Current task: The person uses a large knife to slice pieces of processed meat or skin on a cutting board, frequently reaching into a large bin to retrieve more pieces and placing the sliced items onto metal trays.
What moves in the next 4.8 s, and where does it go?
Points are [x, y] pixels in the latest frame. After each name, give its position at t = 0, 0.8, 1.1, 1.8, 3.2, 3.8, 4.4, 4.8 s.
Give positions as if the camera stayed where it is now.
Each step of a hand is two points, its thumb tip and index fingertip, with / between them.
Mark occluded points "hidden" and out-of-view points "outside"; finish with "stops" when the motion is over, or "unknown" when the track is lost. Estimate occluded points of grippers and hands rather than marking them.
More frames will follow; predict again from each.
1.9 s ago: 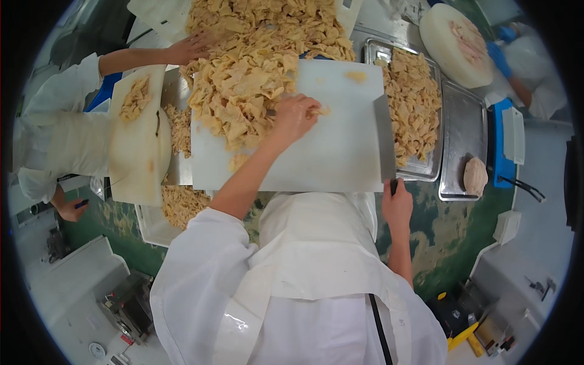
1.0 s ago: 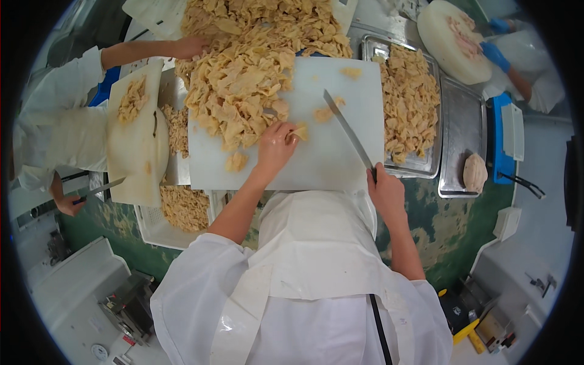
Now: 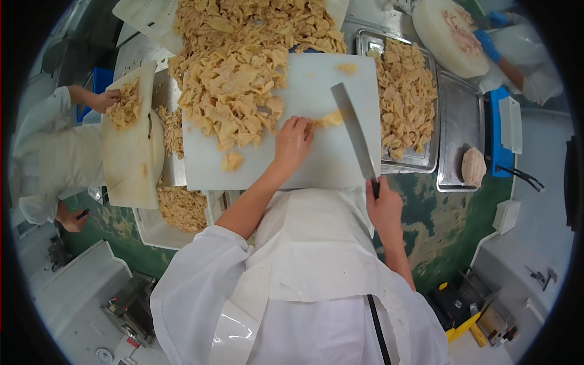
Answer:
large cleaver with black handle: [357, 137] [326, 155] [381, 137] [388, 136] [376, 141] [342, 135] [346, 152] [361, 132]
small pinkish skin piece: hidden hidden hidden hidden hidden [317, 116] [341, 97] hidden
small yellow skin piece: hidden hidden hidden hidden hidden [296, 97] [304, 101] [326, 85]
left hand: [310, 131]/[309, 123] [284, 144]/[286, 137] [332, 125]/[335, 112] [333, 112]/[327, 118] [300, 118]/[299, 110] [309, 125]/[308, 120] [294, 97]/[295, 91] [317, 81]/[317, 82]
right hand: [368, 183]/[376, 187] [348, 191]/[357, 193] [384, 177]/[389, 181] [387, 174]/[392, 178] [380, 179]/[385, 182] [364, 176]/[372, 181] [360, 194]/[368, 197] [366, 171]/[372, 175]

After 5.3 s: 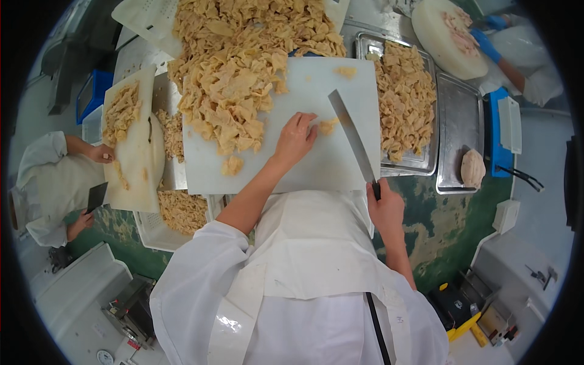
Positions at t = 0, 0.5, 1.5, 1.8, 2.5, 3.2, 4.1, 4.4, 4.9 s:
large cleaver with black handle: [354, 141] [340, 154] [386, 140] [371, 140] [342, 143] [377, 135] [370, 137] [372, 137] [363, 150]
folded yellow skin piece: hidden hidden [333, 85] [332, 120] [334, 120] hidden hidden hidden hidden
large yellow skin piece: hidden hidden hidden hidden hidden [267, 78] [347, 103] [342, 125] [331, 132]
left hand: [314, 128]/[315, 119] [288, 86]/[288, 82] [318, 95]/[328, 88] [315, 122]/[322, 116] [322, 122]/[322, 117] [266, 81]/[262, 75] [358, 93]/[357, 89] [333, 126]/[331, 110] [317, 137]/[317, 132]
right hand: [370, 185]/[377, 189] [362, 191]/[368, 194] [386, 179]/[391, 184] [378, 182]/[383, 187] [353, 184]/[361, 186] [377, 176]/[384, 178] [373, 175]/[380, 179] [375, 176]/[382, 181] [371, 190]/[378, 194]

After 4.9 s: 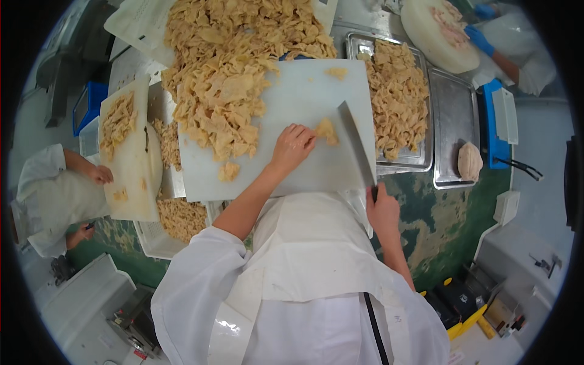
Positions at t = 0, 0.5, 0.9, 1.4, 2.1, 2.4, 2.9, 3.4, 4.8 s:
large cleaver with black handle: [358, 149] [350, 149] [352, 149] [347, 154] [332, 185] [330, 173] [370, 141] [347, 143] [340, 139]
large yellow skin piece: [326, 132] [311, 130] [321, 135] [324, 140] [340, 134] [340, 134] hidden hidden hidden
narrow yellow skin slice: hidden hidden [350, 115] [350, 115] [350, 115] [342, 108] [333, 112] [325, 123] hidden
left hand: [312, 138]/[312, 133] [306, 139]/[306, 134] [313, 140]/[316, 135] [310, 145]/[309, 142] [338, 98]/[339, 90] [347, 106]/[347, 102] [326, 131]/[328, 125] [315, 131]/[314, 127] [312, 129]/[312, 126]
right hand: [368, 188]/[376, 191] [360, 189]/[367, 191] [361, 190]/[368, 194] [361, 200]/[368, 203] [355, 217]/[364, 219] [351, 209]/[359, 210] [379, 180]/[385, 185] [364, 182]/[372, 186] [359, 180]/[366, 186]

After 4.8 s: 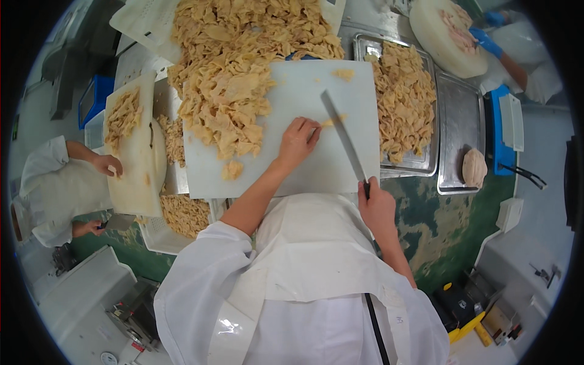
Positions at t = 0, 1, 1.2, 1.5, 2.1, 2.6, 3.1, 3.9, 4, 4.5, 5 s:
large cleaver with black handle: [345, 141] [373, 144] [373, 142] [376, 142] [361, 149] [336, 160] [371, 144] [333, 131] [329, 132] [386, 135] [369, 132]
oblong tan skin piece: hidden [323, 83] [323, 83] [323, 83] [323, 83] [329, 84] [327, 97] [330, 98] [330, 98] hidden hidden
wide yellow skin strip: hidden [260, 60] [319, 77] [343, 125] [332, 130] [347, 127] hidden hidden hidden hidden hidden
long yellow skin strip: hidden hidden hidden hidden hidden hidden hidden hidden hidden [292, 72] [332, 114]
left hand: [317, 131]/[317, 128] [262, 62]/[264, 63] [317, 90]/[315, 76] [331, 132]/[331, 119] [314, 138]/[313, 136] [323, 83]/[323, 75] [315, 101]/[313, 92] [271, 104]/[268, 98] [257, 84]/[254, 76] [293, 79]/[288, 75] [322, 128]/[318, 117]
right hand: [362, 183]/[370, 189] [377, 182]/[383, 183] [379, 181]/[384, 184] [380, 182]/[386, 187] [370, 197]/[376, 201] [354, 199]/[362, 201] [378, 184]/[383, 190] [349, 172]/[358, 176] [347, 174]/[357, 177] [385, 173]/[391, 176] [379, 176]/[385, 181]

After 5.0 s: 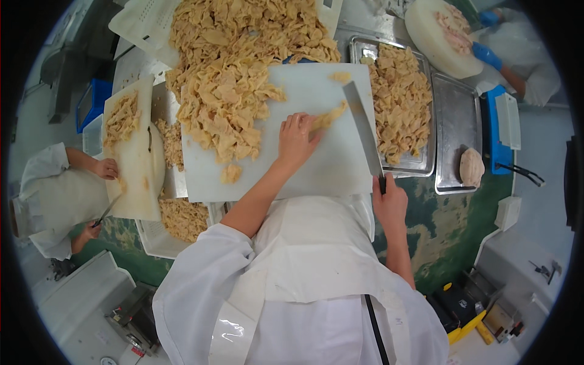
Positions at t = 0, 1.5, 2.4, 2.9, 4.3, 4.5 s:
large cleaver with black handle: [365, 134] [362, 138] [322, 156] [317, 161] [347, 131] [354, 135]
small yellow skin piece: hidden [313, 94] [319, 125] [319, 125] hidden hidden
left hand: [318, 131]/[314, 120] [321, 98]/[316, 92] [254, 107]/[255, 97] [246, 90]/[245, 90] [306, 121]/[304, 116] [319, 114]/[317, 106]
right hand: [376, 178]/[382, 182] [371, 177]/[376, 180] [346, 194]/[355, 197] [344, 198]/[352, 198] [362, 174]/[370, 178] [365, 176]/[373, 179]

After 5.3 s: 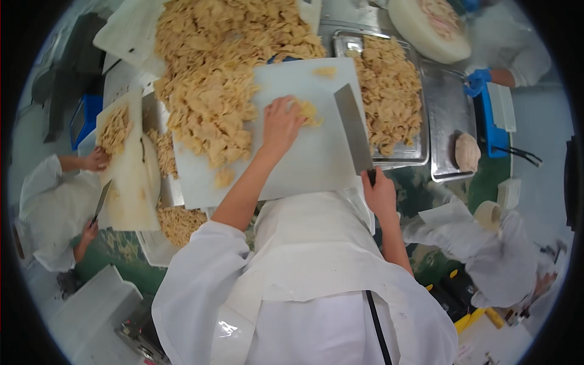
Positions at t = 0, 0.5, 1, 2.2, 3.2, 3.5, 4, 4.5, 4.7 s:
large cleaver with black handle: [354, 133] [355, 133] [347, 133] [332, 135] [363, 139] [349, 133] [342, 150] [317, 158] [353, 137]
tapered tan skin piece: hidden hidden hidden hidden [316, 121] [309, 131] [292, 141] [286, 147] [288, 149]
left hand: [299, 115]/[295, 108] [304, 120]/[301, 117] [294, 127]/[284, 123] [225, 108]/[218, 101] [299, 123]/[296, 121] [286, 136]/[284, 133] [273, 157]/[271, 155] [274, 160]/[273, 158] [281, 151]/[278, 148]
right hand: [363, 173]/[370, 175] [362, 170]/[369, 174] [360, 174]/[367, 178] [346, 175]/[354, 176] [377, 175]/[383, 178] [372, 176]/[380, 178] [367, 183]/[375, 182] [344, 193]/[354, 193] [368, 175]/[376, 176]

